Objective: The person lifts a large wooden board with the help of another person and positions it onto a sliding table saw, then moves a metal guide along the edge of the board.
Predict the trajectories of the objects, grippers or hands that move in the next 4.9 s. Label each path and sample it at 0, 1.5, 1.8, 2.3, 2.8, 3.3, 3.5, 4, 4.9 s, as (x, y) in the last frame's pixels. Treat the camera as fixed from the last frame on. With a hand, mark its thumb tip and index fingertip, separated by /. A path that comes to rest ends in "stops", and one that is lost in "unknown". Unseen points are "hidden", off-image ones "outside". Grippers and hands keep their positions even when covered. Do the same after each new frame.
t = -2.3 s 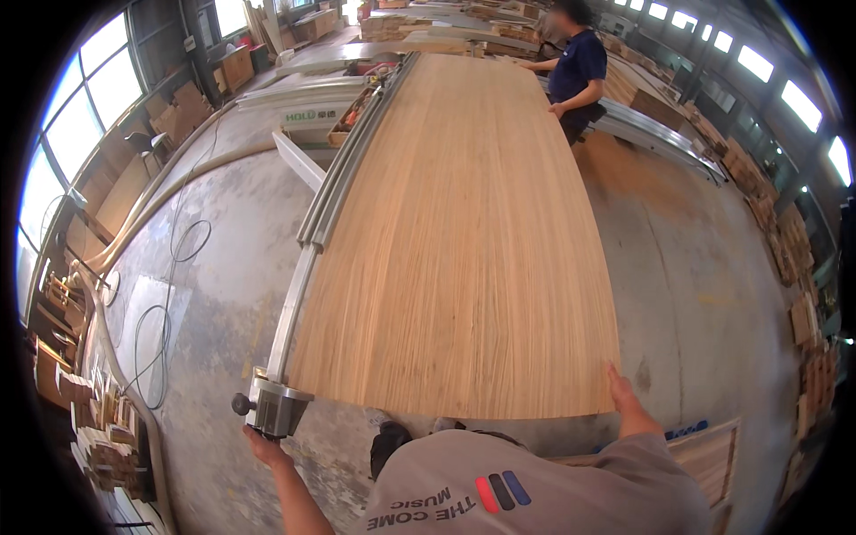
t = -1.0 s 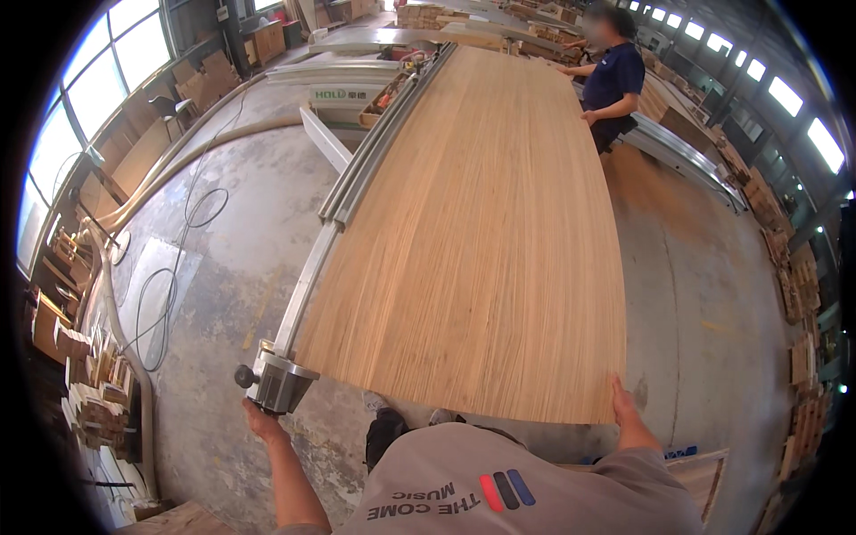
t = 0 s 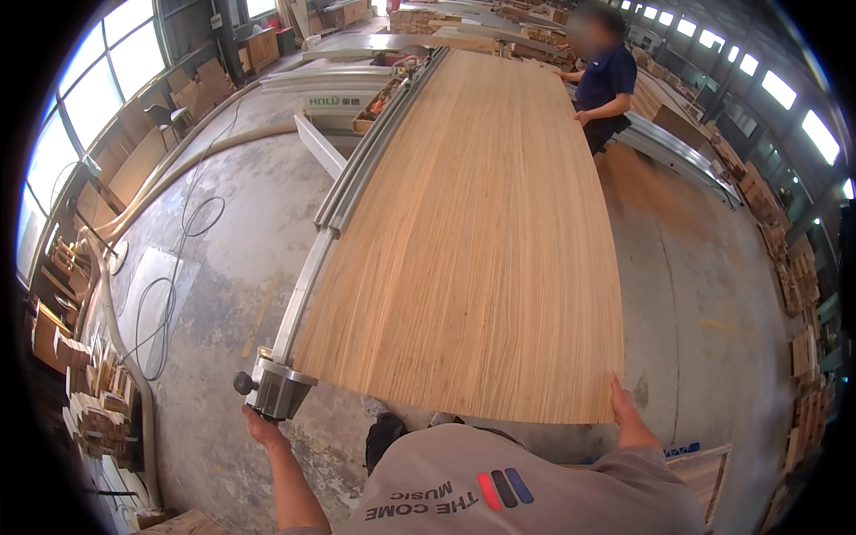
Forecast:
large wooden board: (475, 218) (475, 216) (474, 217) (475, 217) (488, 219) (482, 218) (491, 221) (511, 228) (550, 238)
metal guide fence of the sliding saw table: (352, 182) (353, 181) (351, 181) (352, 179) (362, 177) (359, 171) (366, 176) (383, 181) (446, 198)
left hand: (242, 407)/(253, 401) (242, 408)/(252, 401) (242, 409)/(254, 401) (242, 407)/(252, 401) (315, 438)/(327, 443) (418, 483)/(421, 489) (433, 492)/(438, 498) (471, 501)/(477, 503) (543, 524)/(534, 528)
right hand: (613, 374)/(615, 391) (613, 375)/(614, 390) (613, 375)/(613, 388) (614, 373)/(612, 386) (612, 378)/(600, 386) (604, 372)/(597, 380) (606, 370)/(592, 378) (598, 371)/(587, 373) (592, 375)/(584, 374)

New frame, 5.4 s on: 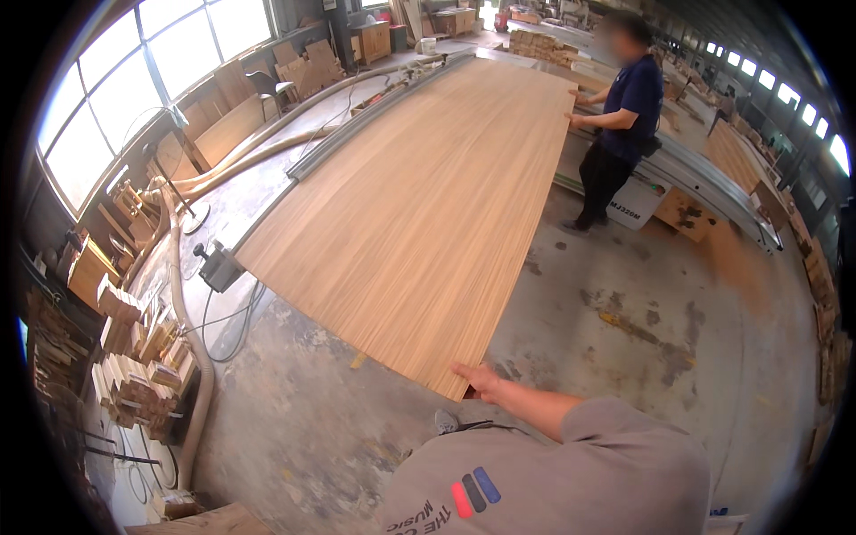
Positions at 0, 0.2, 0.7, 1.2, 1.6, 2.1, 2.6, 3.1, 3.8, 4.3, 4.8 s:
large wooden board: (431, 194) (418, 198) (364, 224) (356, 200) (348, 192) (339, 178) (355, 179) (345, 180) (343, 191) (351, 192) (354, 195)
metal guide fence of the sliding saw table: (334, 142) (316, 152) (292, 163) (289, 149) (280, 145) stops
left hand: (389, 493)/(384, 492) (381, 485)/(375, 483) (340, 460)/(341, 469) (283, 370)/(290, 375) (225, 275)/(226, 281) (219, 241)/(218, 246) (179, 210)/(186, 216) (239, 249)/(252, 259) (237, 267)/(248, 272) (235, 284)/(247, 292) (236, 286)/(248, 294)
right hand: (452, 365)/(453, 365) (439, 367)/(442, 369) (431, 356)/(435, 358) (416, 345)/(420, 346) (385, 340)/(394, 340) (377, 338)/(381, 349) (369, 334)/(374, 351) (350, 318)/(360, 336) (358, 342)/(364, 354) (368, 371)/(378, 381) (362, 377)/(374, 377)

